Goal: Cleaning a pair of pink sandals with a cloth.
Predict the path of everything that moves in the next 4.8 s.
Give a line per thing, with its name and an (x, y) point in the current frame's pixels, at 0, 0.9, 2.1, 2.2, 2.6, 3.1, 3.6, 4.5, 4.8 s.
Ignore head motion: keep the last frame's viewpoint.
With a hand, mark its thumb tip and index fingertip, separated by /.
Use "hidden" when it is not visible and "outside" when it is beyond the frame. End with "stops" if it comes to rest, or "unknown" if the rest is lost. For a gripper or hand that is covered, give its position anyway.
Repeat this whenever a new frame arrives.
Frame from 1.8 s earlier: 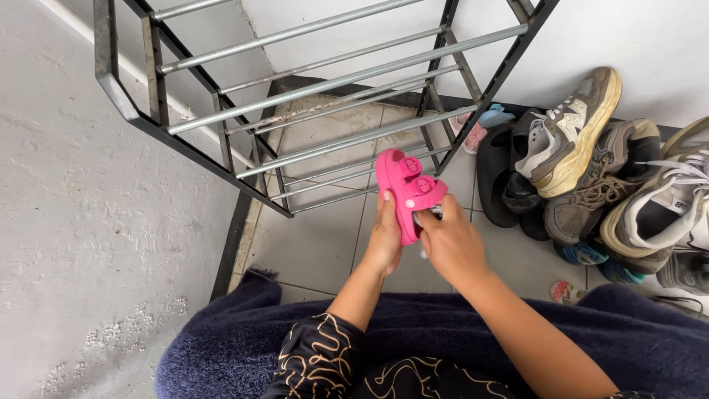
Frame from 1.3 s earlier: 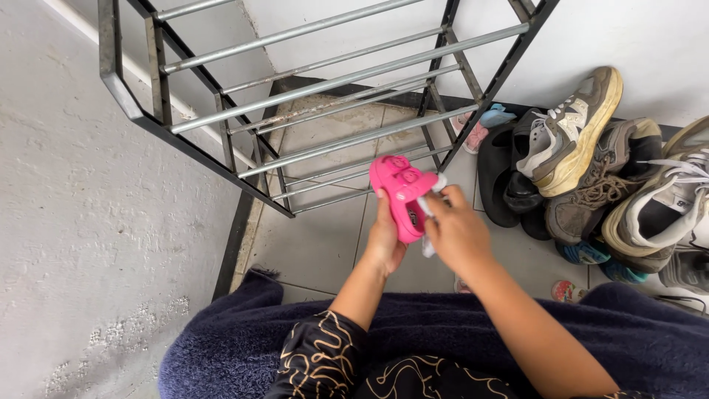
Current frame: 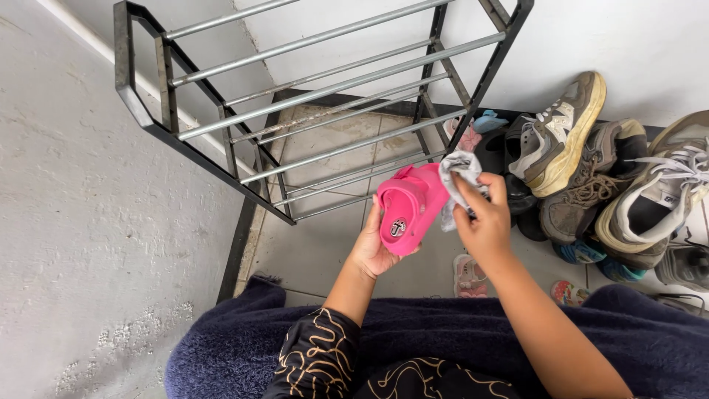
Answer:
pink child's sandal: (410, 205) (413, 214) (409, 183) (402, 177) (243, 89) (196, 30) (205, 43) hidden hidden
grey cloth: (460, 181) (466, 177) (458, 200) (452, 197) (314, 99) (228, 26) (246, 41) outside outside
left hand: (371, 195)/(412, 198) (404, 222)/(398, 185) (414, 213)/(373, 164) (406, 207)/(370, 166) (228, 126)/(187, 87) (174, 31)/(157, 18) (213, 69)/(177, 50) (678, 101)/(691, 36) outside
right hand: (460, 205)/(457, 174) (472, 203)/(466, 185) (447, 219)/(453, 183) (435, 218)/(446, 175) (302, 121)/(298, 74) (217, 33)/outside (240, 52)/(230, 16) outside outside

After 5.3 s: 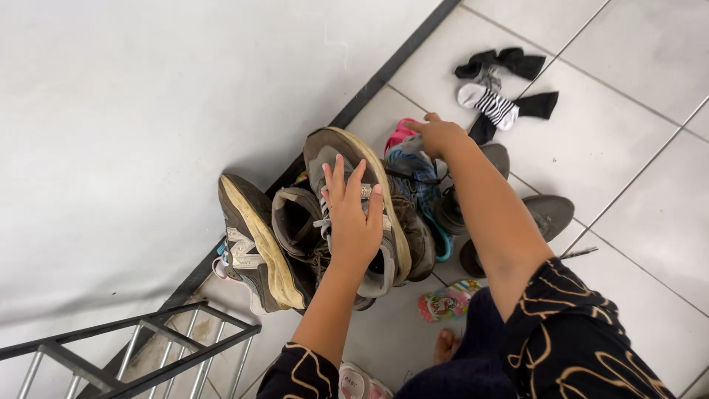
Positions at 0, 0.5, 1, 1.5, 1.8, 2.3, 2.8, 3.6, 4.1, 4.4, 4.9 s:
pink child's sandal: (401, 135) (405, 136) (409, 93) (266, 112) (259, 124) (281, 146) (202, 216) outside outside outside outside
grey cloth: (412, 147) (443, 158) (409, 131) (303, 151) (298, 157) (318, 174) (261, 240) outside outside outside (253, 384)
grey and white sneaker with cream sole: (357, 208) (359, 198) (352, 214) (386, 212) (370, 218) (349, 215) (312, 272) stops
left hand: (379, 191)/(365, 166) (383, 192)/(372, 167) (379, 218)/(361, 190) (393, 247)/(390, 240) (394, 255)/(382, 242) (381, 233)/(370, 222) (258, 245)/(269, 229) outside outside outside/(266, 398) outside/(274, 397)
right hand: (434, 149)/(407, 122) (407, 152)/(405, 145) (419, 131)/(416, 93) (337, 148)/(293, 91) (328, 157)/(286, 105) (344, 170)/(303, 130) (293, 227)/(232, 194) outside outside (253, 398)/outside (289, 389)/outside

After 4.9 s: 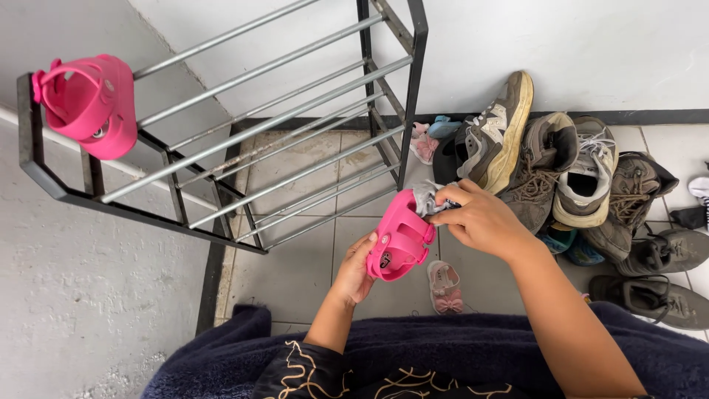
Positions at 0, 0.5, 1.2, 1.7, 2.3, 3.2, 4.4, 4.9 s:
pink child's sandal: (400, 235) (389, 222) (393, 234) (382, 202) (394, 224) (400, 233) (381, 226) (384, 225)
grey cloth: (432, 199) (439, 183) (402, 208) (404, 228) (440, 191) (441, 196) (432, 211) (440, 204)
left hand: (372, 234)/(388, 229) (360, 227)/(376, 219) (385, 244)/(388, 226) (376, 229)/(371, 200) (358, 228)/(378, 214) (366, 230)/(387, 223) (367, 234)/(397, 230) (375, 234)/(402, 232)
right hand: (448, 226)/(432, 223) (454, 210)/(432, 198) (410, 231)/(391, 226) (419, 254)/(415, 243) (446, 214)/(433, 205) (452, 222)/(436, 216) (432, 227)/(429, 216) (438, 222)/(432, 215)

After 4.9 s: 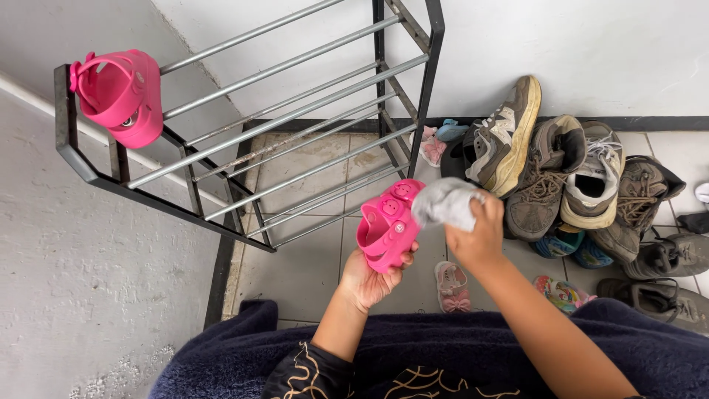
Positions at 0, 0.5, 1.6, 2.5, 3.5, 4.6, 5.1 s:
pink child's sandal: (390, 225) (389, 232) (405, 234) (399, 220) (400, 209) (391, 211) (392, 205)
grey cloth: (446, 205) (448, 223) (475, 172) (447, 191) (435, 276) (449, 259) (422, 228)
left hand: (381, 233)/(408, 232) (371, 238)/(400, 250) (380, 238)/(393, 225) (367, 224)/(394, 225) (389, 234)/(373, 198) (366, 218)/(394, 216) (382, 224)/(376, 201)
right hand: (444, 223)/(438, 216) (444, 238)/(438, 224) (479, 200)/(458, 171) (450, 216)/(435, 212) (432, 259)/(412, 247) (457, 262)/(422, 224) (418, 247)/(411, 228)

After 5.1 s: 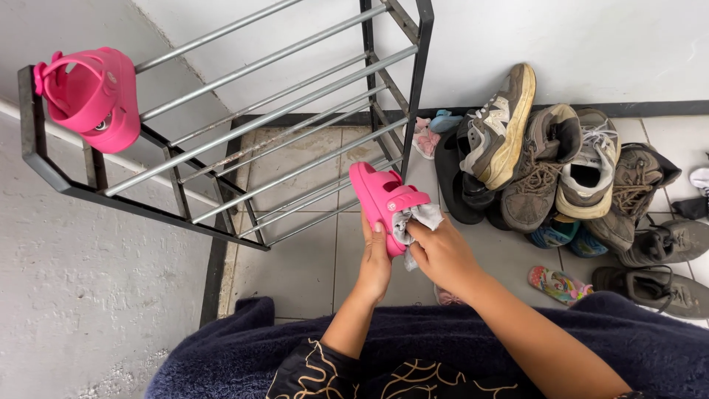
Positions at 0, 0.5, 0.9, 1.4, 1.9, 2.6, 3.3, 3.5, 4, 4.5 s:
pink child's sandal: (385, 203) (345, 192) (368, 199) (350, 199) (369, 208) (396, 223) (404, 239) (411, 237) (395, 226) (411, 202)
grey cloth: (417, 225) (411, 220) (395, 232) (402, 222) (436, 199) (459, 184) (449, 186) (462, 179) (438, 201) (400, 233)
left hand: (376, 223)/(369, 199) (320, 209)/(358, 199) (342, 219)/(368, 200) (369, 227)/(341, 213) (342, 214)/(377, 206) (379, 232)/(393, 222) (391, 254)/(390, 214) (398, 259)/(399, 213) (391, 246)/(386, 223) (395, 246)/(387, 225)
right hand: (412, 244)/(406, 226) (424, 243)/(406, 232) (400, 261)/(389, 237) (405, 247)/(388, 235) (436, 220)/(434, 196) (452, 207)/(443, 195) (461, 205)/(447, 191) (467, 203)/(452, 185) (448, 218)/(430, 209) (403, 258)/(392, 251)

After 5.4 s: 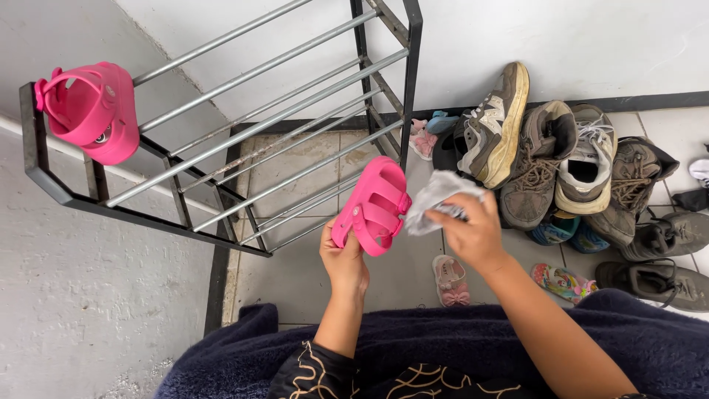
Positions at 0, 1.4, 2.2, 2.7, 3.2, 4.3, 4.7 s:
pink child's sandal: (372, 206) (376, 204) (387, 209) (393, 209) (414, 220) (405, 249) (402, 235)
grey cloth: (440, 201) (447, 196) (456, 178) (405, 214) (491, 168) (451, 185) (467, 179)
left hand: (356, 221)/(347, 215) (352, 223)/(365, 211) (374, 227)/(388, 220) (395, 235)/(406, 239) (401, 242)/(405, 250) (386, 245)/(386, 224) (389, 241)/(378, 216)
right hand: (436, 223)/(422, 219) (444, 229)/(438, 210) (462, 202)/(447, 182) (415, 243)/(398, 223) (493, 191)/(488, 163) (472, 221)/(451, 202) (474, 211)/(456, 180)

